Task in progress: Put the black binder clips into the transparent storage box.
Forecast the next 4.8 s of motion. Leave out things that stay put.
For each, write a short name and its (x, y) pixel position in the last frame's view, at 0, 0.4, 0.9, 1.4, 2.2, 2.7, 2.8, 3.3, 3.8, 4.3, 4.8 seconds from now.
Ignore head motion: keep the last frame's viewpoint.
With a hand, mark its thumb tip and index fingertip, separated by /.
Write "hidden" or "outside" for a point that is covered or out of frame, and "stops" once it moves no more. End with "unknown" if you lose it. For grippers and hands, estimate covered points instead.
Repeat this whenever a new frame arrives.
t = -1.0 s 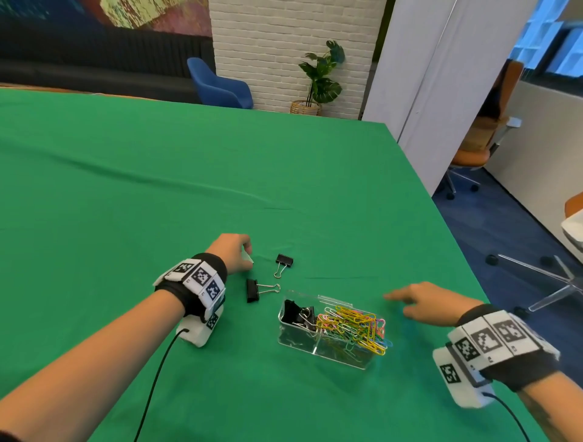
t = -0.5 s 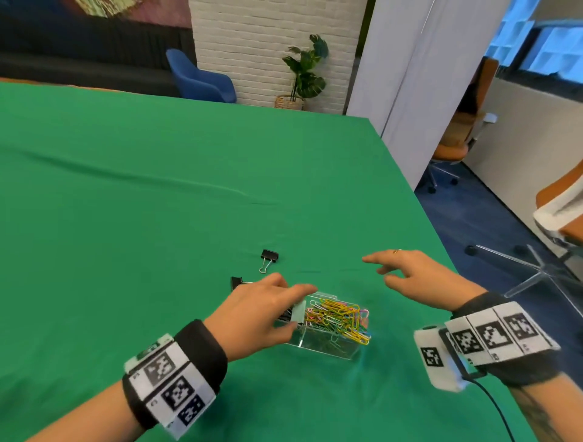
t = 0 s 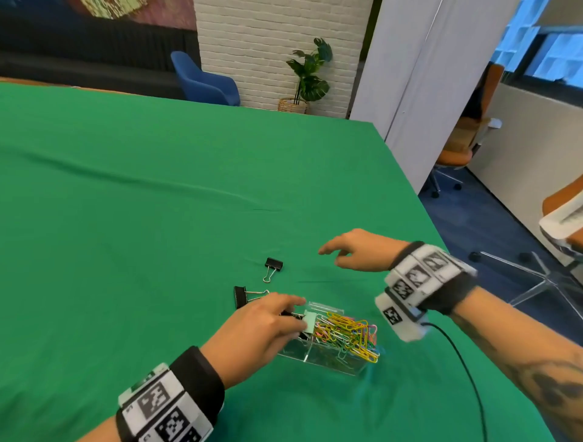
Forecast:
black binder clip: (273, 266) (269, 266) (299, 222) (335, 272) (282, 318) stops
black binder clip: (241, 296) (241, 296) (241, 296) (241, 296) (241, 296) (242, 297) (235, 290) (302, 305) (300, 311) (300, 316) (296, 306)
transparent storage box with colored paper clips: (332, 341) (332, 341) (324, 336) stops
left hand: (300, 337)/(306, 340) (280, 354)/(287, 279) (290, 340)/(293, 292) (301, 352)/(293, 281) (265, 353)/(249, 263) (239, 311)/(238, 280) (237, 303)/(229, 280) (305, 324)/(307, 285) (301, 328)/(301, 287) (305, 338)/(307, 290) (301, 328)/(305, 291)
right hand: (340, 259)/(318, 251) (269, 278)/(265, 266) (304, 216)/(292, 223) (326, 288)/(317, 264) (293, 327)/(262, 275) (353, 284)/(345, 241) (364, 281)/(359, 243) (349, 268)/(344, 243) (364, 283)/(358, 259) (366, 286)/(360, 256) (346, 297)/(339, 267)

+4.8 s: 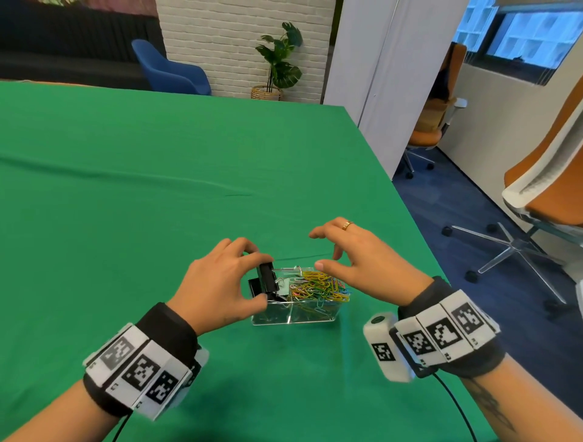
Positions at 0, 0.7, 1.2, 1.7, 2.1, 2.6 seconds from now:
black binder clip: (267, 277) (274, 244) (266, 292) (276, 290) (277, 285) (277, 285)
transparent storage box with colored paper clips: (298, 298) (298, 298) (298, 298) (275, 309) (293, 300) (302, 298)
left hand: (270, 295)/(274, 263) (285, 263)/(278, 237) (269, 329)/(260, 257) (274, 311)/(269, 267) (275, 321)/(268, 262) (274, 313)/(271, 274)
right hand: (311, 263)/(304, 237) (275, 261)/(273, 240) (275, 289)/(271, 278) (272, 302)/(269, 276) (289, 301)/(290, 242) (327, 325)/(332, 286)

